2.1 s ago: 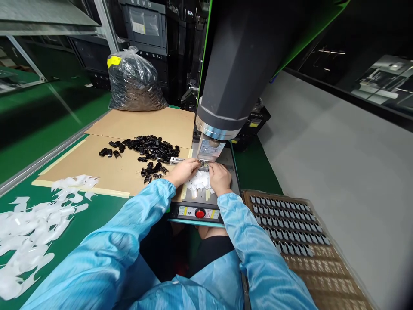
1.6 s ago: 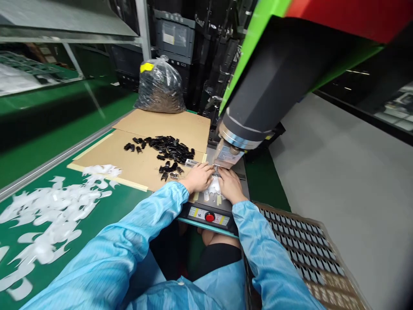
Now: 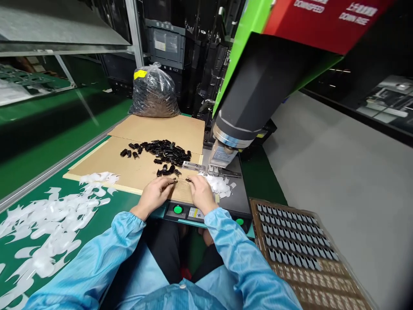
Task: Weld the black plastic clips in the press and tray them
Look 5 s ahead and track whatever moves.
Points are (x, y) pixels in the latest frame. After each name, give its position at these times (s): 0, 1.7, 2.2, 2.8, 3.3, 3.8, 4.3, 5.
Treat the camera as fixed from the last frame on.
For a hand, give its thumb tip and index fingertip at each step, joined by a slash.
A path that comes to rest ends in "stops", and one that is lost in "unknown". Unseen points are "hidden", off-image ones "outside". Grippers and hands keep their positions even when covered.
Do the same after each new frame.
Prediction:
black plastic clip: (175, 181) (213, 167) hidden hidden hidden hidden (211, 197) (206, 213)
black plastic clip: (188, 180) (221, 170) hidden hidden hidden (220, 171) (221, 199) (218, 214)
left hand: (172, 184)/(174, 183) (181, 207)/(184, 187) (179, 208)/(182, 187) (179, 207)/(183, 188) (195, 191)/(195, 180) unknown
right hand: (192, 182)/(187, 177) (243, 219)/(242, 203) unknown

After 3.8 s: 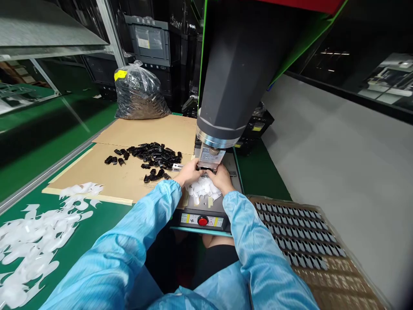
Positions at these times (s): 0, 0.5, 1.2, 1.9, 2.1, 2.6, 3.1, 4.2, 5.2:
black plastic clip: hidden (196, 203) (190, 222) (198, 231) (201, 240) (330, 274) (330, 269) hidden hidden
black plastic clip: (209, 171) (206, 204) (202, 222) (209, 233) (209, 248) (337, 276) (338, 271) hidden hidden
right hand: (208, 170)/(212, 164) (204, 208)/(206, 198) (206, 221)/(206, 210) (201, 235)/(203, 222) (199, 247)/(201, 234) (322, 269)/(325, 266) (328, 271)/(333, 269) (301, 231)/(301, 226) (229, 184)/(231, 185)

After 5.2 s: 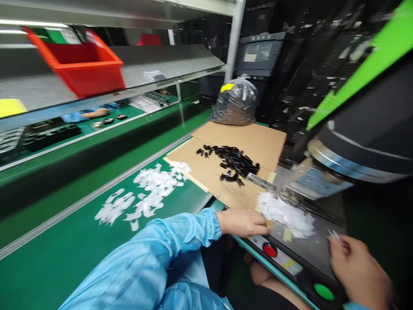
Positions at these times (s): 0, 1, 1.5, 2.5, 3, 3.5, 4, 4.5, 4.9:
black plastic clip: hidden hidden (221, 180) (215, 179) (280, 193) (290, 196) (290, 196) hidden hidden
black plastic clip: hidden hidden (239, 184) (241, 189) (296, 201) (300, 202) (300, 202) hidden hidden
small white plastic piece: (269, 224) (285, 193) hidden hidden hidden hidden hidden hidden hidden
small white plastic piece: (334, 235) (294, 198) hidden hidden hidden hidden hidden hidden hidden
left hand: (258, 232)/(265, 233) (281, 204)/(288, 203) (226, 184)/(224, 176) (214, 181)/(217, 181) (282, 197)/(284, 194) (274, 206)/(277, 192) (233, 224)/(248, 208) (232, 224)/(247, 208) (238, 224)/(247, 209)
right hand: (328, 235)/(329, 238) (289, 208)/(290, 196) (255, 195)/(254, 189) (245, 193)/(241, 189) (296, 205)/(294, 200) (311, 225)/(313, 212) (329, 291)/(332, 268) (324, 286)/(330, 264) (340, 264)/(340, 253)

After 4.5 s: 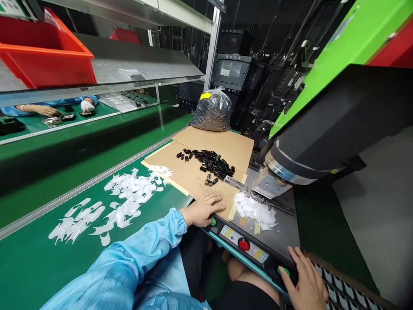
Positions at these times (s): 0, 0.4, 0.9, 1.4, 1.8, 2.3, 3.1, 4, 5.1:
black plastic clip: hidden hidden hidden (256, 191) (254, 219) (247, 241) (241, 243) outside outside
black plastic clip: hidden hidden hidden (267, 196) (269, 224) (260, 249) (260, 253) outside outside
left hand: (212, 223)/(225, 207) (217, 223)/(225, 208) (247, 198)/(246, 183) (260, 198)/(260, 188) (252, 225)/(251, 216) (247, 250)/(245, 238) (239, 240)/(244, 236) (233, 255)/(230, 247) (283, 302)/(282, 295)
right hand: (283, 266)/(287, 247) (292, 246)/(293, 236) (267, 206)/(274, 198) (261, 196)/(266, 191) (260, 228)/(262, 219) (251, 250)/(254, 238) (258, 253)/(255, 241) outside outside

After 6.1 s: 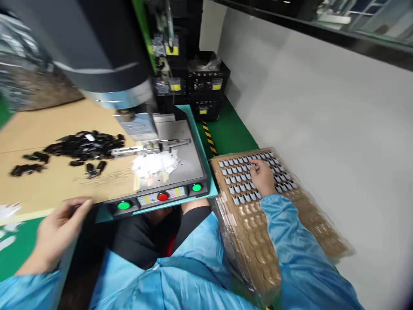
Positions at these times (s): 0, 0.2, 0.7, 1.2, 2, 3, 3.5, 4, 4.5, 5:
black plastic clip: hidden (88, 167) (88, 167) (88, 167) (88, 167) (88, 167) (89, 168) (99, 174) (104, 175) (109, 171)
black plastic clip: hidden (98, 164) (98, 164) (98, 164) (98, 164) (98, 164) (98, 164) (106, 165) (116, 163) (154, 144)
small white plastic piece: hidden hidden (137, 168) (148, 167) (142, 143) (143, 144) hidden hidden hidden hidden
small white plastic piece: hidden hidden (167, 165) (158, 165) (156, 142) (154, 143) hidden hidden hidden hidden
right hand: (251, 167)/(249, 162) (205, 165)/(200, 159) (171, 168)/(167, 168) (156, 166)/(159, 164) (160, 144)/(156, 143) (162, 152)/(152, 142) (114, 162)/(102, 159) (106, 164)/(107, 163) (119, 163)/(115, 161) (156, 146)/(154, 140)

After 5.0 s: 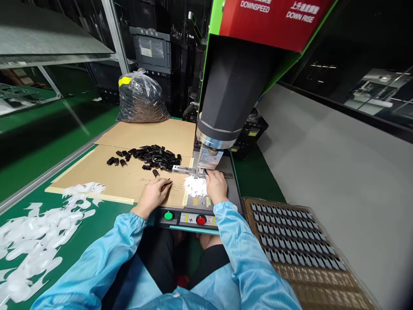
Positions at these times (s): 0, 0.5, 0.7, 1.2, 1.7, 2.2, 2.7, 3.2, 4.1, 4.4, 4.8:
black plastic clip: (168, 183) (201, 173) (201, 173) (203, 171) hidden hidden hidden (201, 171) (200, 213) (198, 216) (197, 217)
black plastic clip: (205, 172) (206, 172) (206, 173) (208, 172) hidden hidden hidden (208, 173) (207, 214) (210, 216) (208, 219)
left hand: (171, 184)/(172, 183) (204, 175)/(203, 171) (204, 178)/(203, 170) (167, 214)/(175, 192) (170, 214)/(176, 192) (197, 198)/(190, 176) (202, 196)/(196, 178) (204, 173)/(204, 168) (201, 222)/(200, 211) (198, 218)/(197, 212) (195, 216)/(200, 213)
right hand: (208, 176)/(206, 170) (210, 180)/(206, 169) (210, 180)/(206, 169) (237, 223)/(232, 204) (235, 222)/(231, 204) (213, 194)/(218, 180) (209, 194)/(213, 179) (206, 171)/(209, 168) (204, 219)/(207, 209) (210, 218)/(211, 209) (210, 220)/(208, 209)

